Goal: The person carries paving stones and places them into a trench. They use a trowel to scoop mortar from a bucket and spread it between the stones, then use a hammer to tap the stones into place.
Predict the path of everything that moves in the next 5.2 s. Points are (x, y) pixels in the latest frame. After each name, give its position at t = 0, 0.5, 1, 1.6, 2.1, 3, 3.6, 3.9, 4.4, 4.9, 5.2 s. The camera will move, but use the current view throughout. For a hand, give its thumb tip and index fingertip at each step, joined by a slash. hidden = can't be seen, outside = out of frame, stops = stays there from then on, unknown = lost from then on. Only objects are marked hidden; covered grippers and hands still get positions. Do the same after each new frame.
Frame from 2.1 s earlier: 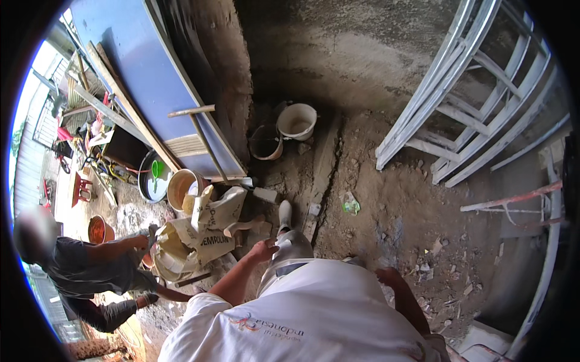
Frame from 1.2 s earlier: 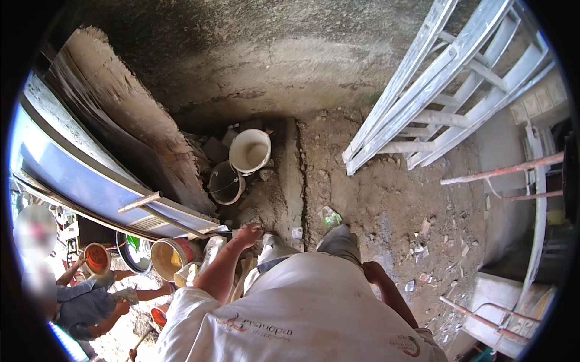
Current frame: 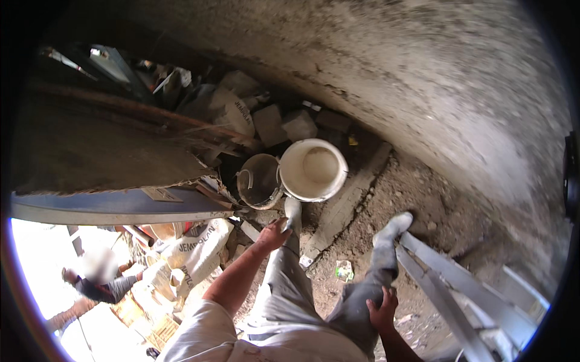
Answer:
light grey broken concrete block: (269, 125) (269, 125) (269, 125) (275, 131) (274, 134) (264, 110) (283, 133) (285, 185) (246, 305) (254, 321) (284, 328)
left hand: (289, 231)/(285, 217) (290, 151)/(283, 139) (273, 121)/(264, 106) (274, 128)/(268, 113) (274, 135)/(270, 113) (261, 124)/(254, 105) (276, 149)/(250, 140) (282, 212)/(250, 193) (257, 314)/(231, 306) (276, 326)/(259, 330) (302, 332)/(289, 337)
right hand: (370, 304)/(385, 289) (379, 303)/(393, 287) (374, 302)/(387, 285) (370, 301)/(384, 286) (367, 303)/(382, 288) (371, 301)/(383, 287) (385, 298)/(395, 283) (400, 292)/(409, 276) (433, 251)/(436, 231) (297, 242)/(281, 218) (229, 254)/(223, 240)

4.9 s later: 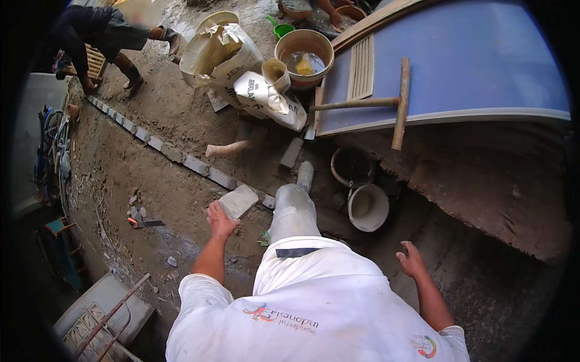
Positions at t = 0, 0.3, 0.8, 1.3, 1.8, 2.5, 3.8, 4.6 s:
light grey broken concrete block: (238, 201) (244, 233) (239, 222) (245, 249) (242, 285) (245, 283) (229, 294) (149, 273)
grey rectangular paving brick: (292, 152) (292, 152) (292, 152) (292, 152) (292, 152) (291, 154) (192, 187) (147, 155)
left hand: (237, 223)/(219, 204) (244, 249)/(222, 235) (247, 240)/(220, 236) (255, 266)/(229, 267) (249, 296)/(231, 298) (250, 296)/(232, 294) (233, 300)/(226, 308) (147, 277)/(147, 286)
right hand: (397, 255)/(403, 242) (375, 209)/(376, 197) (379, 206)/(378, 195) (345, 187)/(347, 174) (300, 172)/(313, 161) (294, 152)/(304, 151) (200, 180)/(207, 176) (150, 153)/(162, 146)

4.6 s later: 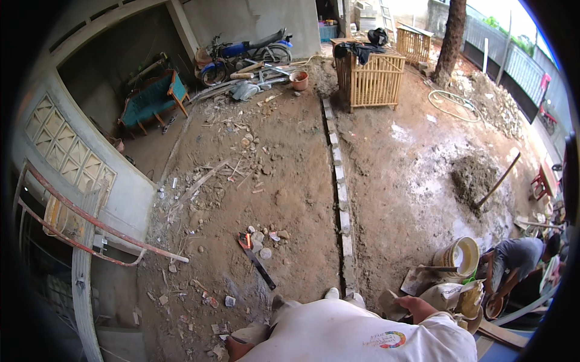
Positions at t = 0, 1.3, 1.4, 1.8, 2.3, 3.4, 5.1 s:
light grey broken concrete block: (249, 336) (243, 177) (246, 170) (248, 142) (250, 114) (274, 92) (275, 99)
grey rectangular paving brick: (391, 304) (353, 156) (354, 141) (346, 130) (333, 120) (317, 84) (319, 97)
left hand: (253, 345)/(230, 338) (242, 180)/(226, 176) (244, 173)/(229, 170) (246, 142)/(235, 139) (249, 113)/(238, 109) (272, 93)/(268, 91) (322, 97)/(314, 98)
right hand: (391, 303)/(395, 305) (355, 158)/(360, 166) (353, 143)/(359, 150) (346, 132)/(349, 138) (334, 123)/(336, 128) (319, 84)/(325, 90) (323, 96)/(327, 95)

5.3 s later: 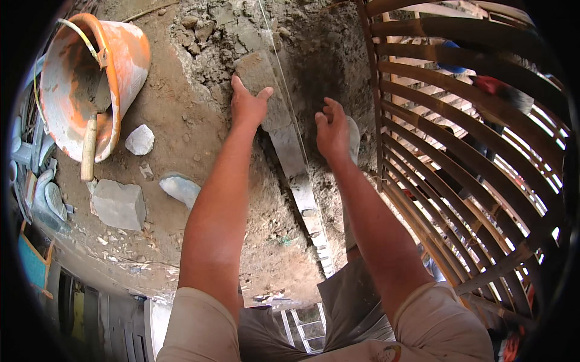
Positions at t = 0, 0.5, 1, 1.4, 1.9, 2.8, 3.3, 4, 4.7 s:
grey rectangular paving brick: (263, 91) (264, 89) (263, 87) (252, 99) (225, 177) outside outside outside outside
left hand: (269, 89)/(231, 77) (268, 92)/(236, 78) (282, 91)/(233, 79) (250, 105)/(230, 88) (201, 200)/(221, 158) outside/(107, 361) outside outside/(291, 360) outside
right hand: (314, 117)/(325, 100) (280, 107)/(287, 91) (286, 113)/(294, 91) (310, 121)/(322, 102) (309, 150)/(319, 127) (250, 334)/(216, 286) unknown

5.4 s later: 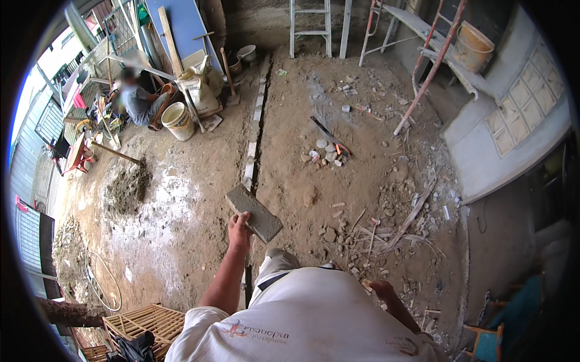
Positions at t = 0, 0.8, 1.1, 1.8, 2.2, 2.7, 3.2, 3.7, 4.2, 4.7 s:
grey rectangular paving brick: (254, 214) (237, 128) (238, 119) (269, 97) (297, 95) (307, 92) (313, 96) (320, 104) (322, 90) (322, 90)
hand saw with orange handle: (330, 137) (330, 137) (330, 137) (330, 137) (330, 137) (330, 137) (330, 137) (330, 137) (329, 136) (326, 113)
left hand: (245, 215)/(246, 212) (231, 127)/(232, 130) (234, 117)/(234, 120) (267, 95)/(264, 98) (297, 92)/(294, 93) (306, 90)/(302, 90) (312, 92)/(309, 94) (321, 104)/(319, 103) (317, 88)/(321, 86) (314, 71)/(316, 72)
right hand: (369, 288)/(371, 288) (328, 225)/(329, 225) (316, 200)/(319, 201) (303, 163)/(303, 166) (282, 153)/(282, 160) (271, 95)/(272, 101) (291, 111)/(293, 114) (340, 170)/(347, 165) (343, 162)/(345, 162) (338, 137)/(339, 138)

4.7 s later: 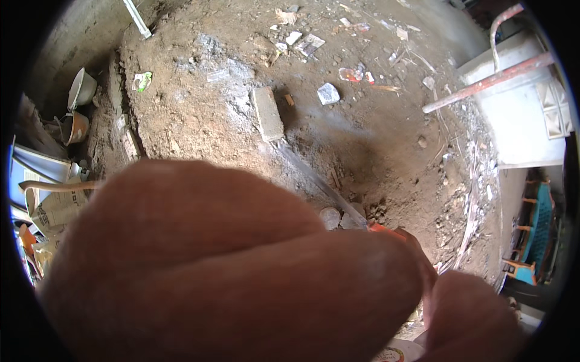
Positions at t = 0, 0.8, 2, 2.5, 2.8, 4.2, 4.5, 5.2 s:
hand saw with orange handle: (328, 192) (306, 154) (286, 147) (288, 147) (286, 147) (286, 152) (276, 127) (284, 145)
left hand: outside/(350, 292) (271, 135)/(256, 119) (271, 137)/(258, 112) (270, 135)/(256, 109) (270, 135)/(257, 108) (270, 136)/(259, 112) (269, 133)/(256, 111) (268, 132)/(257, 107)
right hand: (388, 244)/(387, 239) (331, 224)/(334, 218) (313, 212)/(316, 210) (315, 211)/(318, 211) (313, 213)/(317, 212) (310, 217)/(314, 211) (302, 189)/(306, 185) (313, 208)/(316, 202)

